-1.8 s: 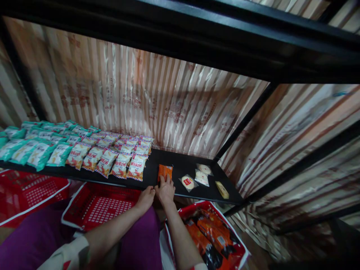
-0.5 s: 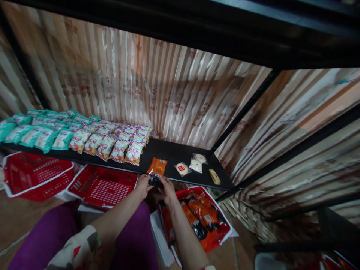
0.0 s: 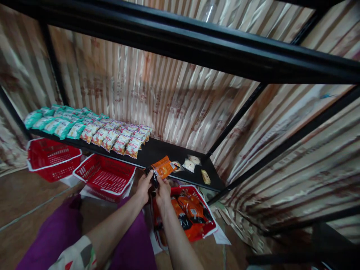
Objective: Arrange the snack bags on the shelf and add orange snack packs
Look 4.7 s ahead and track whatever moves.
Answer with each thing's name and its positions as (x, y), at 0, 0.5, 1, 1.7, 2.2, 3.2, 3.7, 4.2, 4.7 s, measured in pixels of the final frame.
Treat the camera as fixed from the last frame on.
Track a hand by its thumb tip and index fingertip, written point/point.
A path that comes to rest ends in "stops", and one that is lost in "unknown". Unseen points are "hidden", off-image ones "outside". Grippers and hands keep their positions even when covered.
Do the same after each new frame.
orange and black snack pack: (161, 170) (163, 193) (176, 218) (220, 233) (231, 223) (198, 189) (189, 182) (177, 174) (172, 167)
left hand: (153, 170)/(152, 173) (161, 195)/(155, 192) (172, 217)/(169, 209) (220, 223)/(212, 212) (226, 207)/(217, 196) (194, 177)/(188, 172) (185, 170)/(180, 168) unknown
right hand: (158, 175)/(160, 177) (179, 199)/(183, 195) (180, 230)/(181, 200) (223, 240)/(218, 211) (233, 225)/(231, 205) (199, 190)/(200, 180) (190, 184)/(190, 173) (179, 170)/(177, 169) (173, 164)/(172, 165)

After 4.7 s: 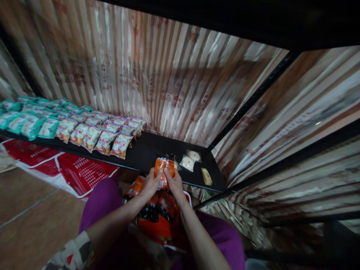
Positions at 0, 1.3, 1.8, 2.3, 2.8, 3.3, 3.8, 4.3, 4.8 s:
orange and black snack pack: (164, 170) (158, 168) (152, 167) (152, 157) (160, 155) (158, 147) (157, 138) (153, 132) (152, 129)
left hand: (161, 170)/(159, 170) (150, 170)/(149, 170) (156, 169)/(156, 172) (157, 160)/(151, 160) (160, 159)/(160, 156) (157, 150)/(155, 150) (153, 141)/(151, 139) (150, 137)/(148, 134) (149, 141)/(149, 134)
right hand: (165, 168)/(166, 167) (158, 182)/(164, 175) (156, 188)/(156, 173) (151, 182)/(152, 170) (161, 161)/(161, 160) (157, 150)/(157, 151) (156, 139)/(157, 141) (152, 136)/(154, 136) (151, 133)/(152, 134)

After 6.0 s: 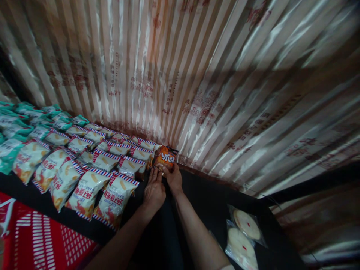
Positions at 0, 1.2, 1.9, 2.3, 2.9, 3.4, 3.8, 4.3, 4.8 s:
left hand: (159, 185)/(160, 172) (159, 185)/(161, 173) (159, 185)/(161, 173) (159, 185)/(161, 174) (161, 188)/(163, 177) (172, 241)/(180, 223) outside outside outside
right hand: (165, 167)/(172, 162) (163, 170)/(171, 161) (163, 170)/(169, 161) (163, 170)/(168, 162) (170, 174)/(171, 167) (182, 230)/(174, 213) outside outside outside

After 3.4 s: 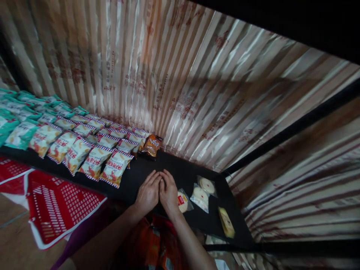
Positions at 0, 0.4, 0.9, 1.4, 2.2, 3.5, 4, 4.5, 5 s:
orange and black snack pack: hidden hidden (132, 232) (132, 232) (132, 232) (132, 232) (132, 232) (136, 232) (147, 245)
left hand: (156, 185)/(162, 178) (167, 258)/(172, 237) outside/(165, 258) (138, 251)/(137, 227) (134, 257)/(137, 233) (130, 249)/(132, 224) (128, 258)/(130, 231) (134, 254)/(135, 230) (142, 269)/(149, 242)
right hand: (163, 180)/(159, 173) (180, 250)/(174, 233) outside/(171, 253) outside/(172, 257) outside/(171, 258) outside/(163, 249) (156, 269)/(162, 248) outside/(162, 246) (159, 268)/(161, 247)

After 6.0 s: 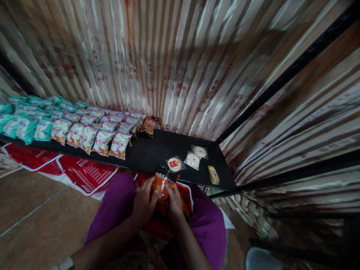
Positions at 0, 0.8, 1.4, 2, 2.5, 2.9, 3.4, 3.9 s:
orange and black snack pack: (164, 187) (149, 175) (151, 175) (154, 176) (154, 178) (152, 178) (152, 173) (153, 170)
left hand: (155, 190)/(155, 179) (146, 174)/(146, 174) (147, 170)/(147, 173) (151, 171)/(151, 174) (152, 170)/(153, 171) (149, 168)/(150, 172) (147, 165)/(147, 169) (146, 164)/(144, 166)
right hand: (167, 185)/(167, 179) (152, 183)/(152, 177) (155, 181)/(152, 179) (158, 180)/(153, 178) (159, 181)/(154, 179) (156, 181)/(153, 180) (153, 178)/(154, 170) (150, 179)/(155, 168)

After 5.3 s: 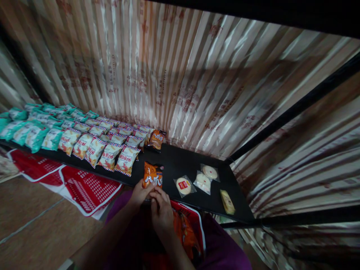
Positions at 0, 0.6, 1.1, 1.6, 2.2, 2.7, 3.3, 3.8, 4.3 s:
orange and black snack pack: (152, 178) (156, 172) (160, 156) (161, 144) (157, 141) stops
left hand: (157, 183)/(152, 182) (159, 172)/(157, 171) (157, 158)/(152, 153) (158, 155)/(155, 145) (155, 153)/(152, 145) (156, 153)/(151, 145) (156, 152)/(151, 145) stops
right hand: (154, 199)/(148, 195) (159, 176)/(157, 173) (160, 159)/(160, 161) (162, 145)/(163, 147) (157, 144)/(158, 146) (164, 143)/(162, 144) (161, 148)/(161, 146) (161, 148)/(160, 146) (165, 139)/(163, 141)

